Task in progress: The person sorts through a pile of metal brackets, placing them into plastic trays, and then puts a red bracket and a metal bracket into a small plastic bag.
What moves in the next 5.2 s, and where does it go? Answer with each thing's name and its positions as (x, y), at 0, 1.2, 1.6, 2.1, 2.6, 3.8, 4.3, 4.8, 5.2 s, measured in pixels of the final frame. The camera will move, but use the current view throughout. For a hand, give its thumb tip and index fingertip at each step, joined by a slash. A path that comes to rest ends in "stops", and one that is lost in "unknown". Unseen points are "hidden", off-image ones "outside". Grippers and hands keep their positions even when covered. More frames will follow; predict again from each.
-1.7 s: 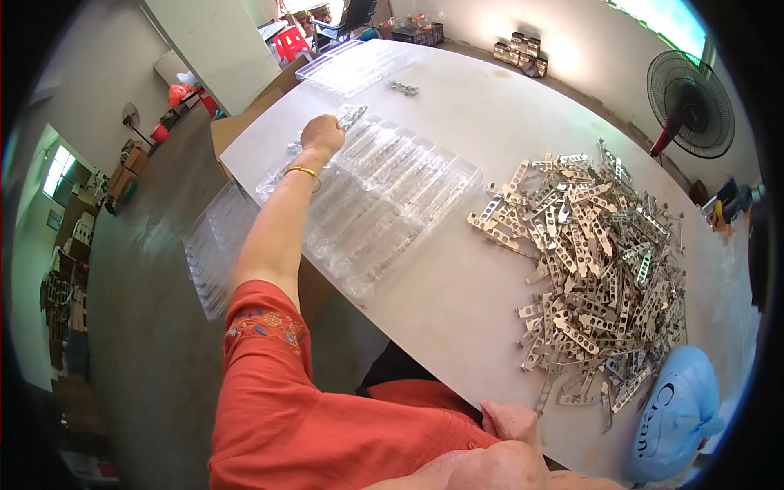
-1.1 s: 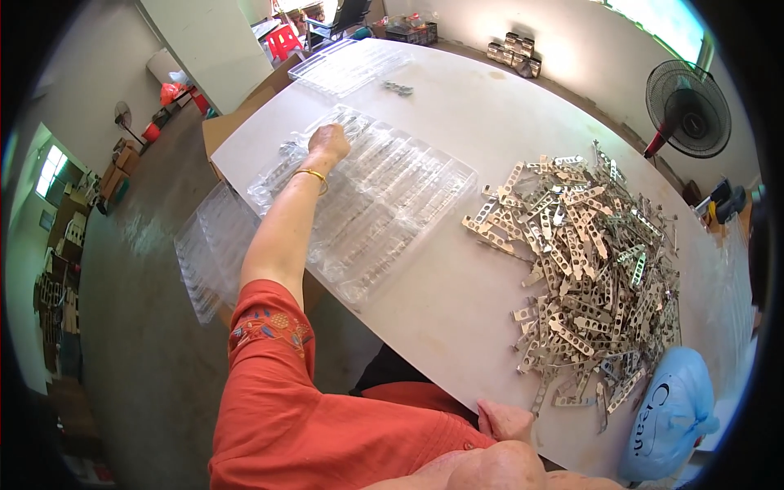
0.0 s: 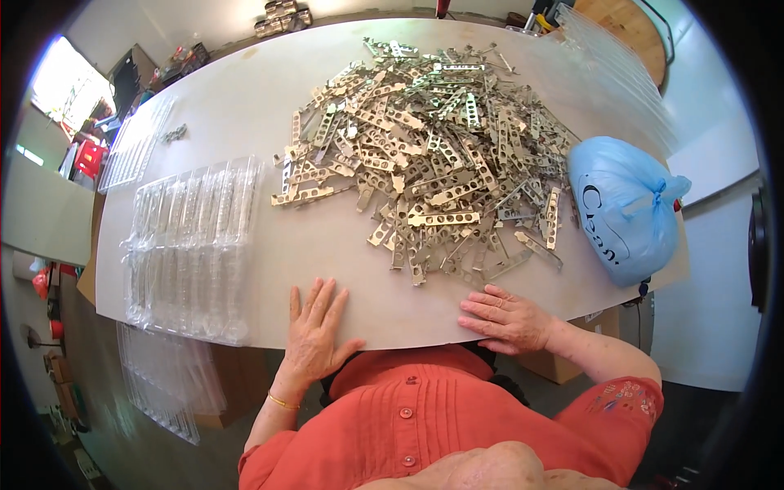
left hand: (364, 337)/(342, 291) (363, 345)/(366, 307) (352, 340)/(363, 300) (344, 332)/(365, 296) stops
right hand: (486, 341)/(465, 319) (488, 335)/(459, 327) (487, 329)/(457, 321) (489, 326)/(457, 318) (487, 326)/(459, 319) (440, 188)/(438, 151) (395, 182)/(407, 136) (390, 183)/(400, 142) (392, 168)/(409, 131)

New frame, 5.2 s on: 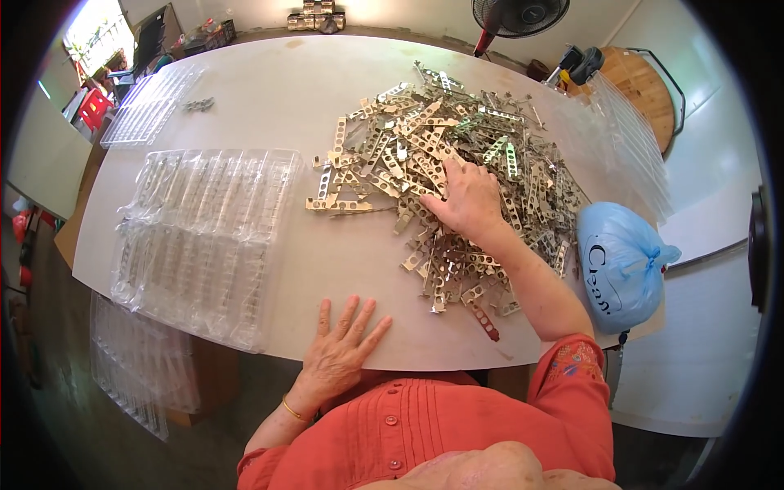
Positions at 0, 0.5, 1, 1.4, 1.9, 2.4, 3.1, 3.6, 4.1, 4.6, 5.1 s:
perforated metal bracket: hidden (440, 176) (423, 186) (403, 234) (388, 267) stops
perforated metal bracket: hidden hidden hidden hidden hidden hidden (411, 121) (413, 165) (429, 226) (435, 235) (439, 233)
right hand: (431, 198)/(452, 166) (434, 188)/(452, 165) (420, 194)/(424, 173) (405, 240)/(405, 216) (403, 269)/(403, 253) (418, 136)/(420, 126) (418, 142)/(421, 132) (432, 183)/(425, 176) (467, 248)/(462, 236) (470, 265)/(466, 251) (471, 269)/(470, 256)

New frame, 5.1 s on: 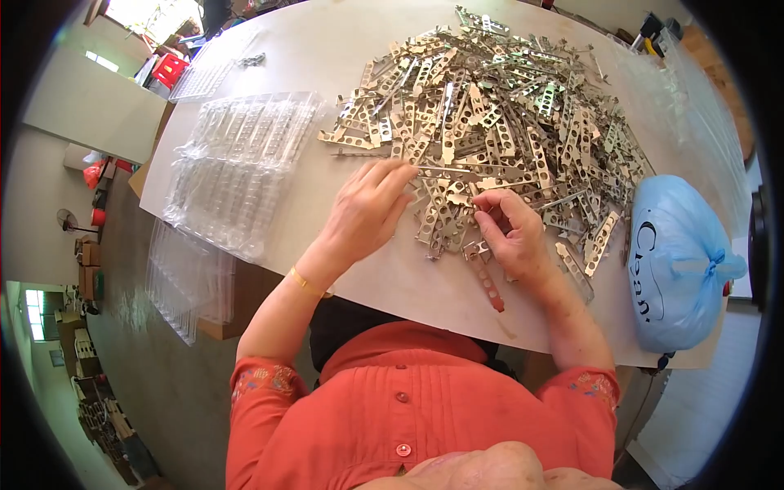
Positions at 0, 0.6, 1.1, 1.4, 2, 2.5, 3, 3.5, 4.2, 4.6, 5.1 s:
perforated metal bracket: (441, 170) (441, 203) (457, 226) (454, 228) (467, 237) (523, 229) (539, 250) (537, 216) (524, 220) (510, 215) (502, 219)
perforated metal bracket: hidden hidden hidden hidden hidden hidden hidden (475, 185) (440, 179) (457, 185) (480, 225)
left hand: (411, 197)/(417, 173) (436, 193)/(448, 194) (447, 223)/(460, 227) (441, 224)/(456, 226) (462, 234)/(471, 244) (480, 257)/(489, 263) (494, 277)/(496, 276) (471, 190)/(464, 199) (441, 173)/(444, 180) (433, 180)/(439, 181) (463, 254)/(476, 239)
right hand: (482, 218)/(481, 202) (496, 215)/(493, 201) (481, 233)/(479, 215) (480, 233)/(475, 219) (474, 235)/(473, 227) (529, 225)/(522, 225) (542, 245)/(532, 240) (550, 199)/(541, 203) (539, 201)/(527, 206) (527, 196)/(518, 195) (514, 210)/(508, 211)

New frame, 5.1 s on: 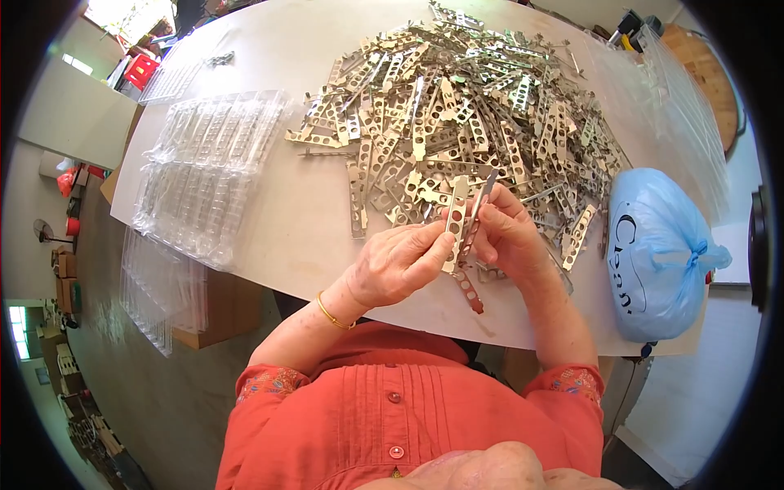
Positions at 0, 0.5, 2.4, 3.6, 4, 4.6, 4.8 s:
perforated metal bracket: (477, 216) (464, 219) (458, 230) (456, 231) (452, 230) stops
perforated metal bracket: (454, 223) (458, 228) (437, 228) (440, 230) stops
left hand: (437, 253)/(451, 237) (447, 243)/(447, 228) (432, 221)/(435, 235) (439, 226)/(442, 242) (438, 226)/(439, 242) (443, 237)/(447, 246) (442, 236)/(445, 241)
right hand: (489, 206)/(483, 207) (471, 215)/(472, 217) (466, 215)/(466, 218) (462, 218)/(463, 223) unknown

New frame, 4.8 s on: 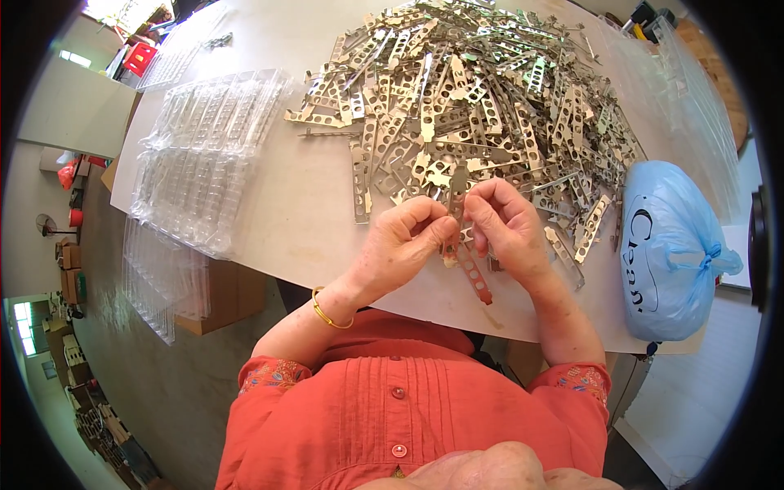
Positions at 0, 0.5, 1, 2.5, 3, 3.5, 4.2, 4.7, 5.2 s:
perforated metal bracket: (456, 214) (475, 208) (468, 215) (466, 217) (465, 217) (469, 213) (457, 223) stops
left hand: (451, 223)/(455, 227) (445, 218)/(447, 197) (449, 222)/(448, 198) unknown
right hand: (476, 200)/(472, 205) (481, 200)/(481, 203) (475, 202)/(476, 207) (472, 205)/(475, 209) (471, 205)/(475, 211) (474, 201)/(477, 207) (466, 212)/(469, 216) (460, 214)/(464, 220) (469, 207)/(468, 192)

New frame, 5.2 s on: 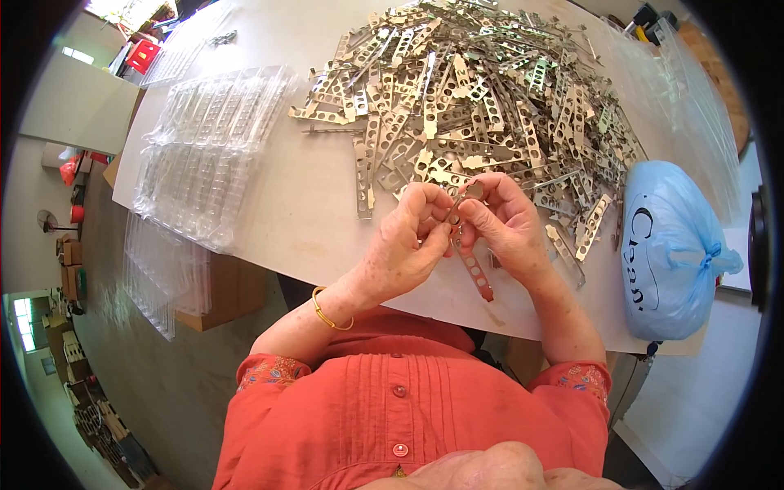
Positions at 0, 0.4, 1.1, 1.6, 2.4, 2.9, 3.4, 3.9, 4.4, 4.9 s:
perforated metal bracket: (454, 217) (449, 227) (442, 236) (440, 216) (444, 239) (446, 252) (451, 255) (443, 244) (418, 243) (386, 215)
perforated metal bracket: (451, 220) (446, 230) (439, 239) (439, 218) (442, 242) (444, 255) (449, 257) (441, 246) (417, 245) (384, 218)
small clear plastic bag: hidden hidden hidden hidden hidden hidden hidden (699, 276) (455, 242) (399, 235)
left hand: (450, 227)/(448, 204) (447, 218)/(461, 236) (447, 228)/(455, 244) (448, 233)/(451, 246) unknown
right hand: (470, 204)/(470, 190) (471, 209)/(462, 185) (470, 214)/(462, 203) (455, 220)/(450, 196) (626, 195)/(624, 194) (683, 245)/(686, 241) (685, 235)/(685, 237) (704, 284)/(707, 283) (466, 303)/(468, 305) (425, 245)/(429, 205)

